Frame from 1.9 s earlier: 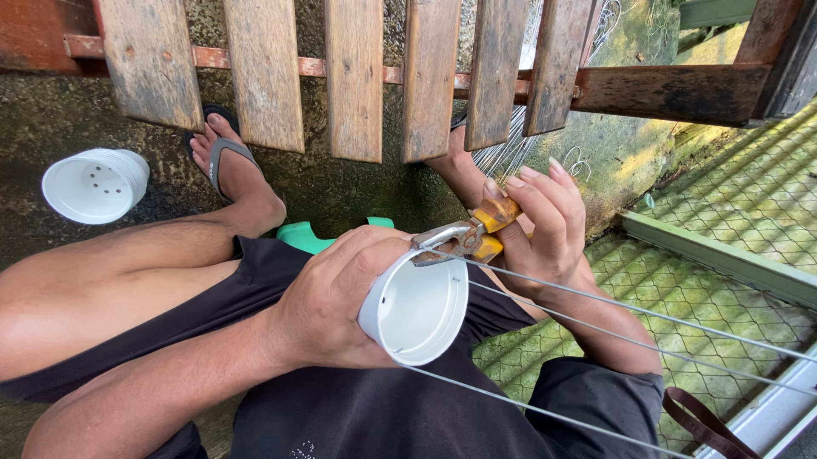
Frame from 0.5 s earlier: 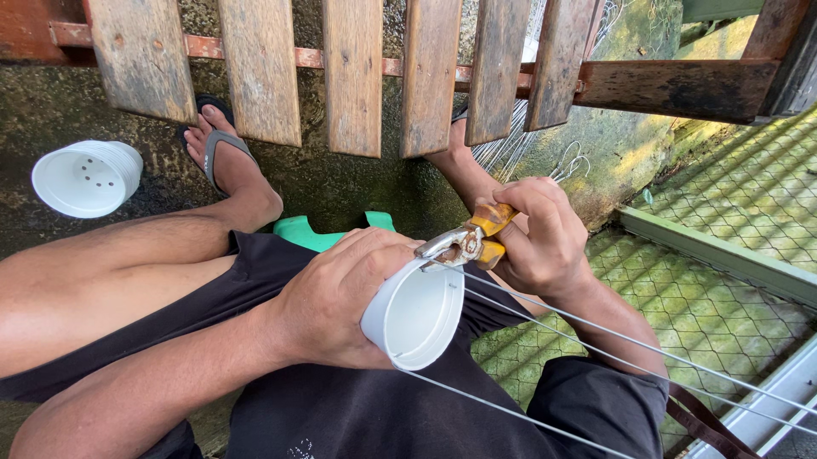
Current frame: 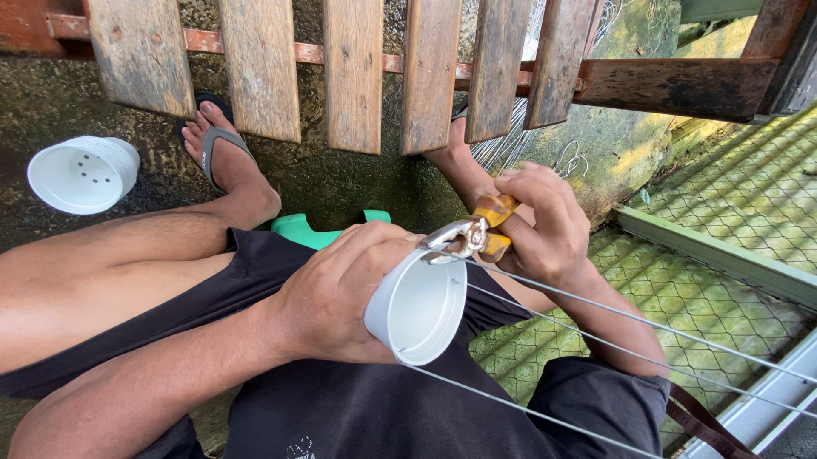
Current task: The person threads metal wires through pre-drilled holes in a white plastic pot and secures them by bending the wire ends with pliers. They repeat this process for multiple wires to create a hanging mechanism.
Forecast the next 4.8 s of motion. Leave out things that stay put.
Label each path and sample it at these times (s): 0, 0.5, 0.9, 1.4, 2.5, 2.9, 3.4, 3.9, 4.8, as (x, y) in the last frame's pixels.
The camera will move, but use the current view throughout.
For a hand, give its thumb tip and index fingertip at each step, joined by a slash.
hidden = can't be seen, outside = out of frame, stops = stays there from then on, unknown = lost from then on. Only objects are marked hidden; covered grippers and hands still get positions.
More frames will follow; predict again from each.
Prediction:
white plastic pot with wire hanger: (416, 306) (415, 290) (415, 292) (414, 301) (412, 296) (402, 256) (397, 252) (407, 305) (412, 311)
yellow-handled pliers: (480, 233) (485, 221) (483, 223) (481, 232) (475, 236) (474, 213) (475, 200) (484, 234) (488, 240)
left hand: (424, 347)/(421, 248) (421, 341)/(413, 229) (420, 340)/(420, 236) (415, 345)/(424, 244) (413, 341)/(421, 247) (407, 325)/(407, 217) (402, 318)/(398, 200) (413, 337)/(410, 248) (418, 343)/(411, 255)
right hand: (474, 212)/(489, 197) (484, 201)/(499, 184) (491, 191)/(502, 182) (481, 211)/(500, 191) (477, 221)/(493, 212) (475, 238)/(468, 225) (488, 219)/(487, 196) (499, 194)/(507, 178) (499, 199)/(509, 191)

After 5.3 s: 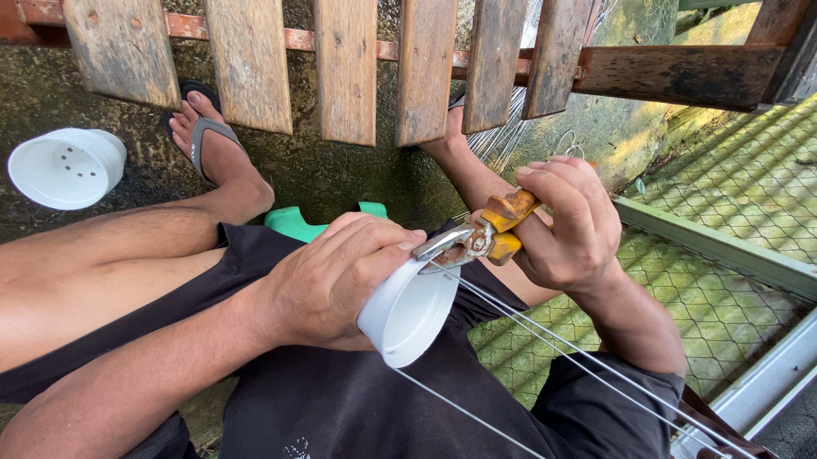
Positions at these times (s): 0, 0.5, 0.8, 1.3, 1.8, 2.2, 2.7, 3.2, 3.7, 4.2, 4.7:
white plastic pot with wire hanger: (408, 310) (410, 314) (410, 317) (411, 310) (412, 277) (405, 232) (396, 210) (362, 137) (314, 144) (355, 174) (383, 239)
yellow-handled pliers: (485, 236) (487, 241) (490, 243) (501, 232) (541, 165) (494, 114) (485, 107) (491, 101) (491, 104) (524, 113) (495, 148)
left hand: (417, 340)/(408, 251) (416, 345)/(410, 255) (416, 347)/(412, 259) (414, 344)/(411, 250) (418, 324)/(410, 212) (412, 297)/(404, 180) (393, 276)/(391, 157) (354, 196)/(290, 56) (346, 205)/(278, 57) (369, 238)/(321, 102) (383, 286)/(377, 183)
right hand: (481, 211)/(513, 194) (485, 203)/(523, 196) (500, 209)/(528, 199) (506, 181)/(527, 180) (481, 183)/(481, 165) (437, 164)/(432, 153) (438, 154)/(420, 138) (427, 110)/(427, 79) (402, 135)/(400, 132) (473, 164)/(456, 152) (464, 153)/(481, 138)

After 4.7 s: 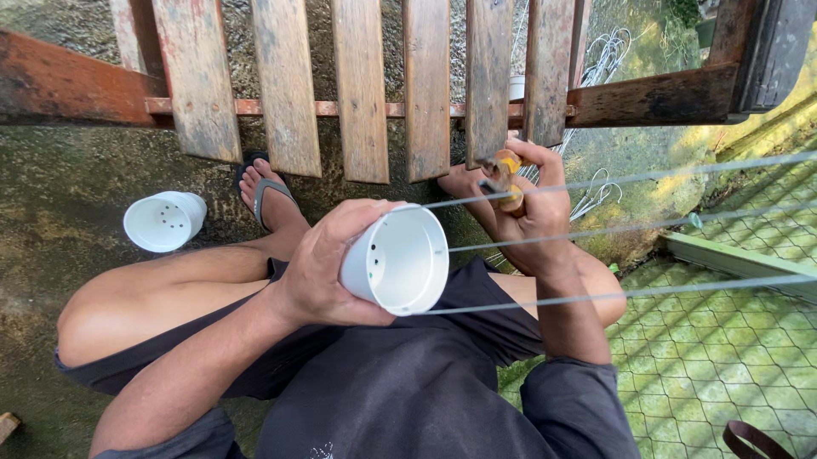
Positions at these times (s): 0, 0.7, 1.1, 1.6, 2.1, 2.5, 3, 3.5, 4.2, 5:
white plastic pot with wire hanger: (396, 260) (400, 287) (399, 306) (389, 313) (384, 324) (385, 307) (405, 310) (408, 313) (414, 326) (416, 333)
yellow-handled pliers: (502, 182) (469, 239) (473, 262) (467, 276) (468, 287) (475, 274) (472, 254) (470, 260) (477, 264) (477, 269)
left hand: (401, 306)/(384, 210) (413, 330)/(395, 240) (398, 342)/(415, 259) (376, 354)/(411, 265) (367, 363)/(411, 279) (376, 353)/(410, 259) (400, 360)/(408, 254) (409, 362)/(410, 255) (414, 379)/(413, 268) (416, 393)/(413, 274)
right hand: (474, 189)/(488, 175) (484, 240)/(486, 227) (493, 273)/(494, 256) (500, 288)/(488, 269) (495, 302)/(495, 282) (501, 293)/(504, 283) (470, 255)/(481, 226) (472, 251)/(483, 230) (488, 248)/(491, 226) (488, 244)/(491, 227)

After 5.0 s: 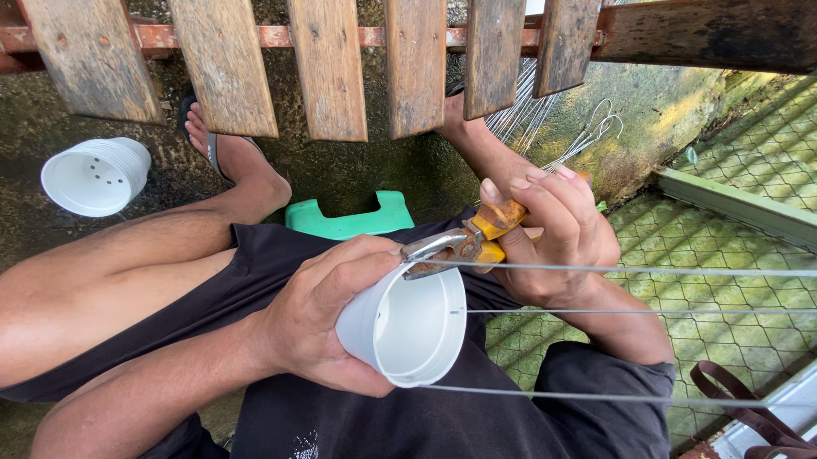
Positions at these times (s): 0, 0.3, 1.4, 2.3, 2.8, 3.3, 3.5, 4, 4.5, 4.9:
white plastic pot with wire hanger: (403, 323) (402, 321) (403, 328) (401, 349) (402, 349) (403, 352) (402, 349) (405, 309) (380, 241) (366, 235)
yellow-handled pliers: (472, 238) (470, 239) (475, 243) (485, 266) (484, 265) (486, 269) (484, 267) (492, 216) (493, 117) (502, 124)
left hand: (404, 380)/(400, 261) (404, 374)/(400, 261) (402, 377)/(411, 273) (394, 394)/(413, 289) (395, 394)/(417, 286) (398, 393)/(419, 300) (396, 388)/(419, 299) (401, 353)/(412, 257) (348, 293)/(395, 169) (326, 286)/(376, 160)
right hand: (485, 207)/(490, 191) (481, 214)/(485, 193) (486, 218)/(481, 192) (481, 223)/(496, 213) (483, 234)/(495, 212) (485, 238)/(497, 217) (481, 237)/(499, 215) (480, 186)/(493, 181) (427, 162)/(416, 145) (413, 158)/(417, 117)

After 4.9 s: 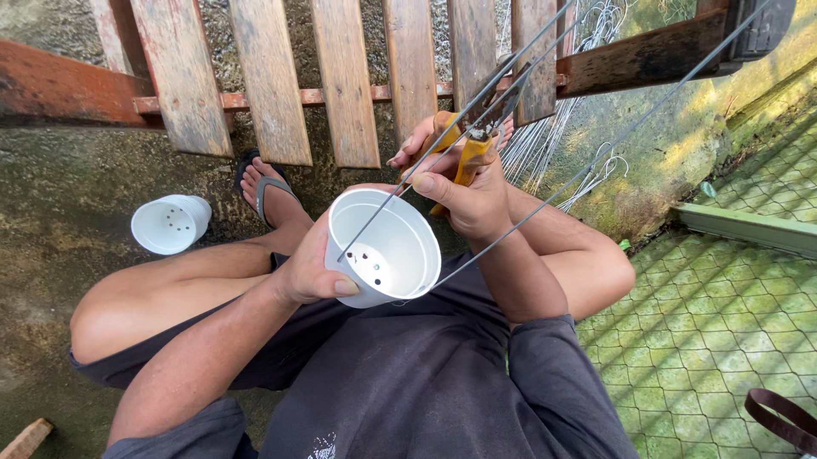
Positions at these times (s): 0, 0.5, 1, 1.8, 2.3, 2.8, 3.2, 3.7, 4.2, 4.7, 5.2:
white plastic pot with wire hanger: (383, 247) (326, 198) (315, 126) (364, 140) (361, 185) (358, 211) (363, 218) (362, 207) (349, 192) (354, 188) (366, 212)
yellow-handled pliers: (475, 135) (447, 74) (403, 25) (416, 26) stops
left hand: (349, 283)/(391, 190) (328, 248)/(332, 140) (355, 180)/(264, 91) (379, 187)/(298, 112) (394, 225)/(309, 127) (385, 246)/(309, 162) (402, 239)/(315, 204) (394, 253)/(309, 156) (390, 235)/(304, 168) (377, 238)/(301, 139) (407, 236)/(328, 197)
right hand: (417, 178)/(418, 148) (428, 100)/(432, 113) (399, 61)/(429, 33) (365, 210)/(406, 71) (400, 237)/(413, 169) (414, 248)/(417, 241) (423, 238)/(420, 228) (433, 228)/(414, 212) (419, 215)/(407, 198) (405, 219)/(413, 204) (432, 223)/(424, 210)

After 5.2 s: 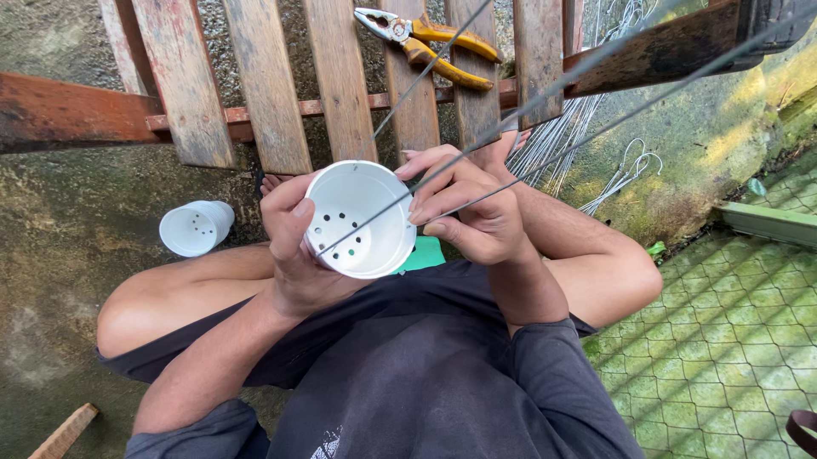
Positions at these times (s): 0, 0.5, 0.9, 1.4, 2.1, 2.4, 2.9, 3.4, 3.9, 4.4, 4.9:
white plastic pot with wire hanger: (360, 221) (352, 210) (346, 204) (341, 200) (332, 186) (339, 179) (376, 144) (393, 129) (441, 204) (429, 234) (420, 265)
left hand: (406, 243)/(314, 209) (386, 258)/(299, 171) (373, 254)/(301, 158) (371, 247)/(296, 155) (377, 227)/(269, 165) (381, 211)/(276, 155) (380, 199)/(309, 141) (373, 187)/(315, 116) (355, 177)/(325, 118) (347, 74)/outside (431, 24)/(431, 37)
right hand: (427, 231)/(419, 218) (417, 215)/(413, 201) (425, 207)/(420, 196) (416, 210)/(411, 199) (397, 202)/(389, 167) (382, 220)/(387, 145) (370, 191)/(403, 129) (385, 169)/(416, 106) (461, 235)/(458, 167) (446, 266)/(440, 206) (434, 278)/(422, 218)

